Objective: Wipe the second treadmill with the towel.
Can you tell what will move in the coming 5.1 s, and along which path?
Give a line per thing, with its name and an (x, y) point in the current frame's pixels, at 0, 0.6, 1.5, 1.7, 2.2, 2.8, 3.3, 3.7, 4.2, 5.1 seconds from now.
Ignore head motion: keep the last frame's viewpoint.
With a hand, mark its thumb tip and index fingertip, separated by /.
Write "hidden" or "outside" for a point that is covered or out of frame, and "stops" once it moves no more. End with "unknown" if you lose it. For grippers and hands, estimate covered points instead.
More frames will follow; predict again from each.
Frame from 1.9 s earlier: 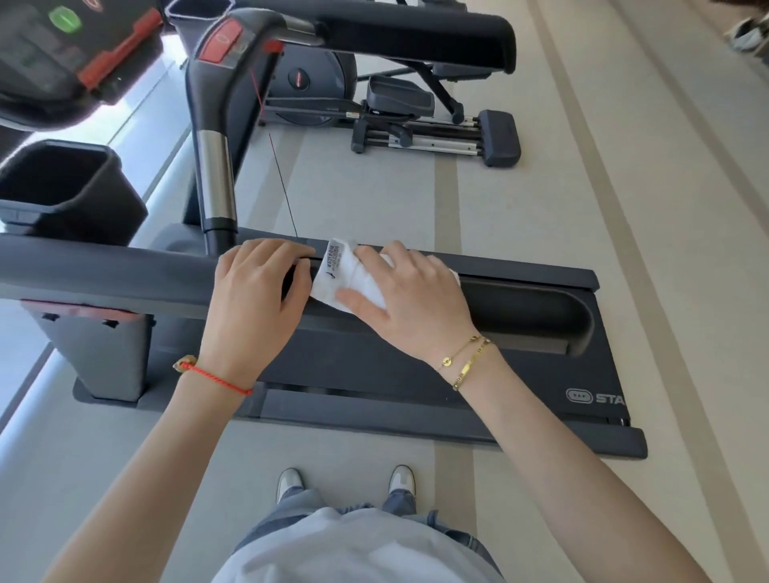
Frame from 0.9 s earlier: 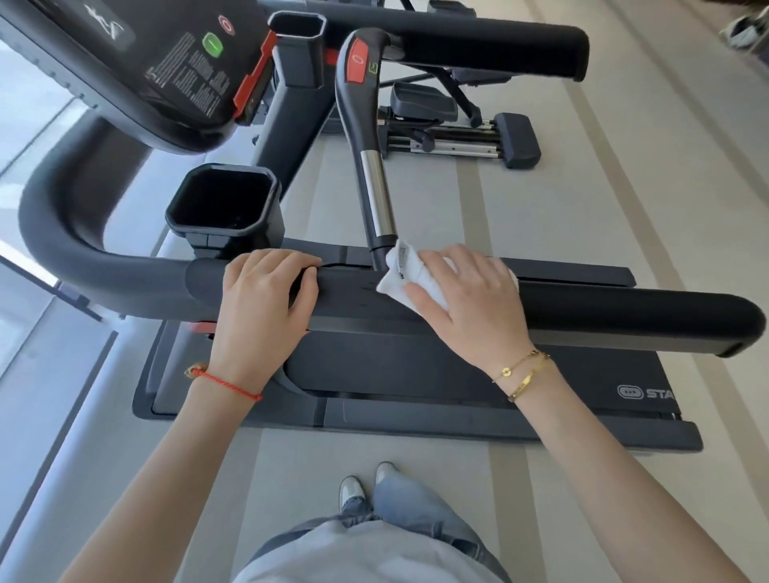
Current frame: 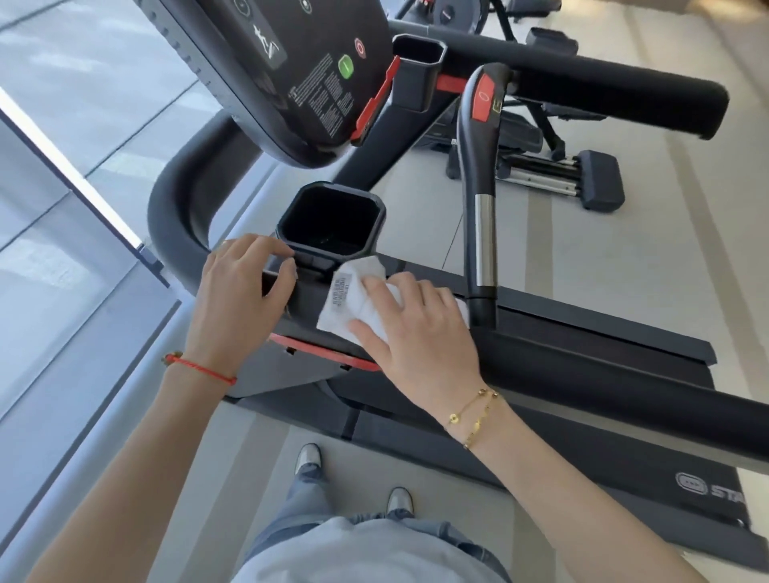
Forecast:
white towel: (370, 301) (370, 277) (363, 203) (345, 194) (360, 194) (371, 204) (328, 201) (309, 191) (346, 196) (344, 229)
left hand: (285, 262)/(287, 261) (273, 227)/(263, 222) (301, 205)/(300, 194) (302, 206)/(302, 193) (302, 205)/(302, 193) (302, 207)/(302, 194) (299, 204)/(300, 206) (301, 205)/(276, 225) (302, 210)/(291, 223) (293, 208)/(298, 194)
right hand: (355, 314)/(375, 279) (355, 267)/(384, 267) (352, 203)/(354, 179) (335, 193)/(339, 175) (344, 191)/(357, 190) (358, 202)/(373, 188) (327, 213)/(322, 168) (310, 205)/(289, 164) (335, 201)/(341, 185) (330, 246)/(340, 230)

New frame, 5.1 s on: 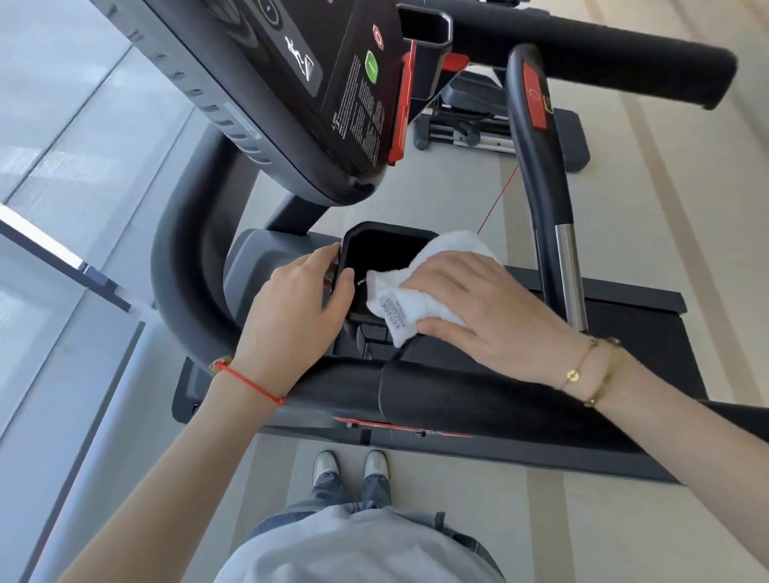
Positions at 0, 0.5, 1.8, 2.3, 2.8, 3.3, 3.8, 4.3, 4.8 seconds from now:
white towel: (421, 291) (422, 279) (433, 286) (390, 226) (403, 247) (384, 261) (432, 275) (416, 327) (414, 332)
left hand: (349, 268)/(342, 243) (347, 261)/(341, 234) (350, 271)/(344, 237) (351, 275)/(351, 250) (351, 277)/(352, 244) (351, 277)/(354, 251) (351, 276)/(353, 247) (340, 251)/(342, 219) (348, 242)/(362, 221)
right hand: (415, 319)/(409, 288) (383, 299)/(414, 305) (399, 300)/(433, 302) (391, 233)/(373, 253) (420, 276)/(395, 265) (383, 296)/(385, 281) (400, 294)/(411, 280) (355, 287)/(400, 306) (351, 292)/(387, 310)

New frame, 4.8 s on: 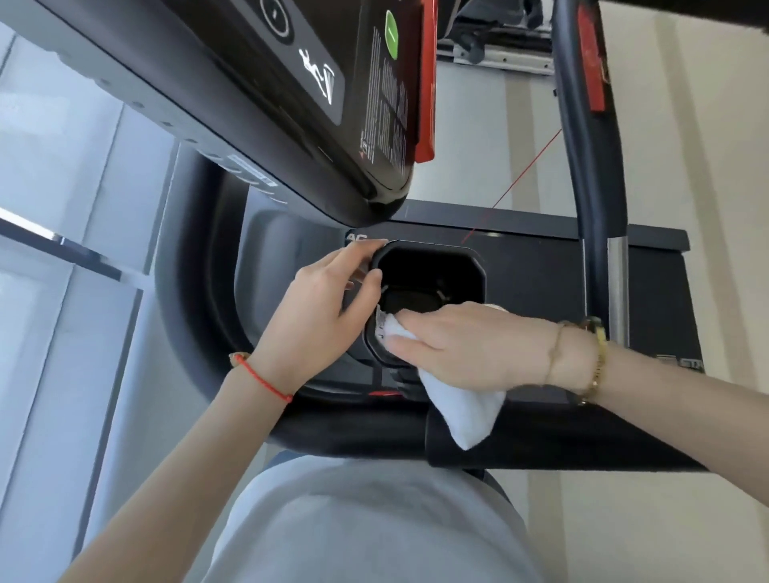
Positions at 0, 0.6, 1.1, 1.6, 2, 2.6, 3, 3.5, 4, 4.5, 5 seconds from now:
white towel: (454, 379) (450, 373) (457, 294) (459, 290) (411, 284) (428, 275) (460, 271) (435, 322) (422, 323) (428, 333) (425, 339)
left hand: (374, 271)/(386, 240) (374, 265)/(384, 233) (376, 281)/(375, 243) (372, 286)/(369, 244) (376, 321)/(370, 281) (380, 334)/(363, 297) (385, 333)/(371, 293) (375, 337)/(364, 295) (361, 306)/(361, 266) (363, 285)/(375, 246) (363, 289)/(375, 246)
right hand: (383, 335)/(422, 349) (424, 377)/(436, 361) (452, 322)/(436, 270) (459, 292)/(432, 255) (411, 291)/(382, 253) (418, 276)/(397, 236) (447, 265)/(448, 229) (432, 319)/(423, 278) (405, 306)/(415, 290) (404, 292)/(414, 301) (417, 332)/(379, 313)

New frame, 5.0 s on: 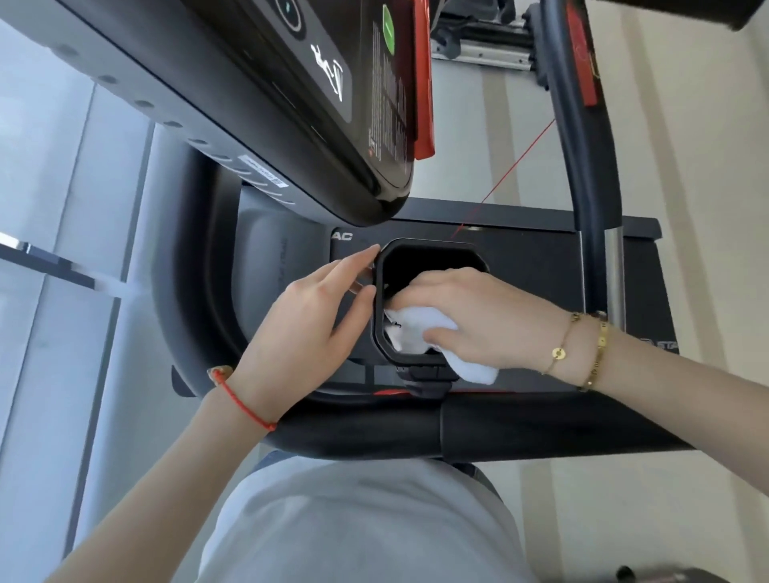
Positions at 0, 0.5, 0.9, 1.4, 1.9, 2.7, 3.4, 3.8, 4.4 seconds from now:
white towel: (433, 337) (425, 330) (423, 321) (436, 337) (454, 280) (488, 232) (452, 255) (469, 310) (508, 411)
left hand: (371, 289)/(380, 245) (369, 287)/(375, 242) (372, 292)/(376, 240) (394, 320)/(369, 249) (398, 328)/(375, 260) (402, 325)/(378, 262) (397, 323)/(375, 263) (397, 327)/(377, 272) (446, 406)/(460, 366)
right hand: (425, 329)/(385, 313) (430, 337)/(404, 320) (426, 307)/(398, 309) (425, 324)/(439, 334) (464, 278)/(450, 232) (512, 230)/(502, 180) (457, 252)/(453, 213) (467, 320)/(472, 264) (515, 432)/(530, 384)

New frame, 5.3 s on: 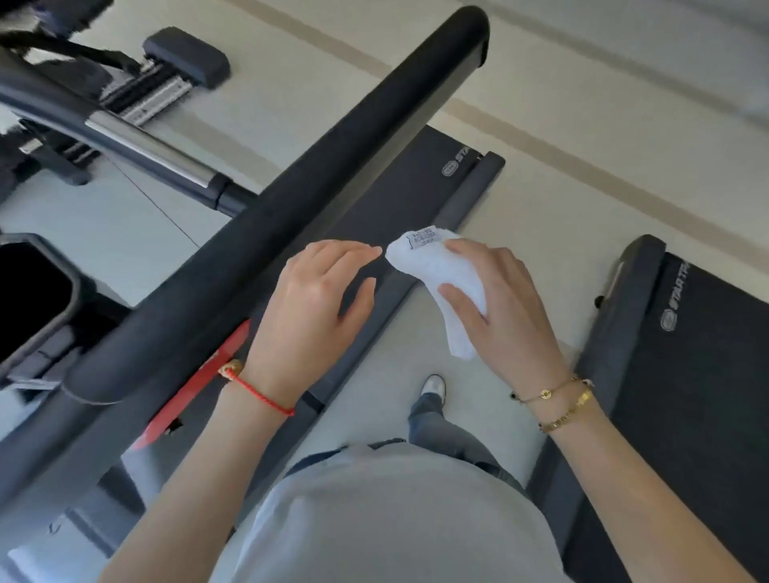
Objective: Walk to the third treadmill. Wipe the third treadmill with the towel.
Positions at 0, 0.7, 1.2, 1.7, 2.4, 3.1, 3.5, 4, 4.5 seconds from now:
white towel: (442, 276) (644, 241) (737, 209) outside outside outside outside outside outside
left hand: (363, 282)/(371, 255) (582, 208)/(594, 193) (706, 160)/(724, 156) outside outside outside outside outside outside
right hand: (449, 284)/(450, 245) (648, 246)/(658, 221) (737, 212)/(762, 206) outside outside outside outside outside outside

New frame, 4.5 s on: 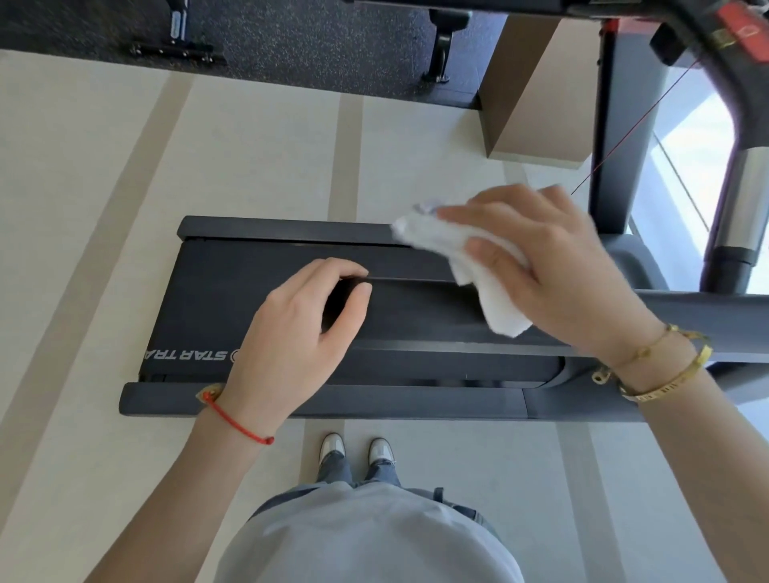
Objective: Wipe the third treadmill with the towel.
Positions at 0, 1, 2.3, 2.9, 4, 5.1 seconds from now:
white towel: (471, 258) (418, 302) (480, 306) (621, 313) outside (662, 321)
left hand: (361, 283)/(364, 276) (356, 295)/(362, 273) (353, 288)/(368, 269) (538, 297)/(539, 287) outside (592, 303)/(574, 298)
right hand: (479, 235)/(442, 209) (388, 261)/(422, 296) (478, 276)/(484, 286) (640, 286)/(624, 299) outside (677, 302)/(636, 287)

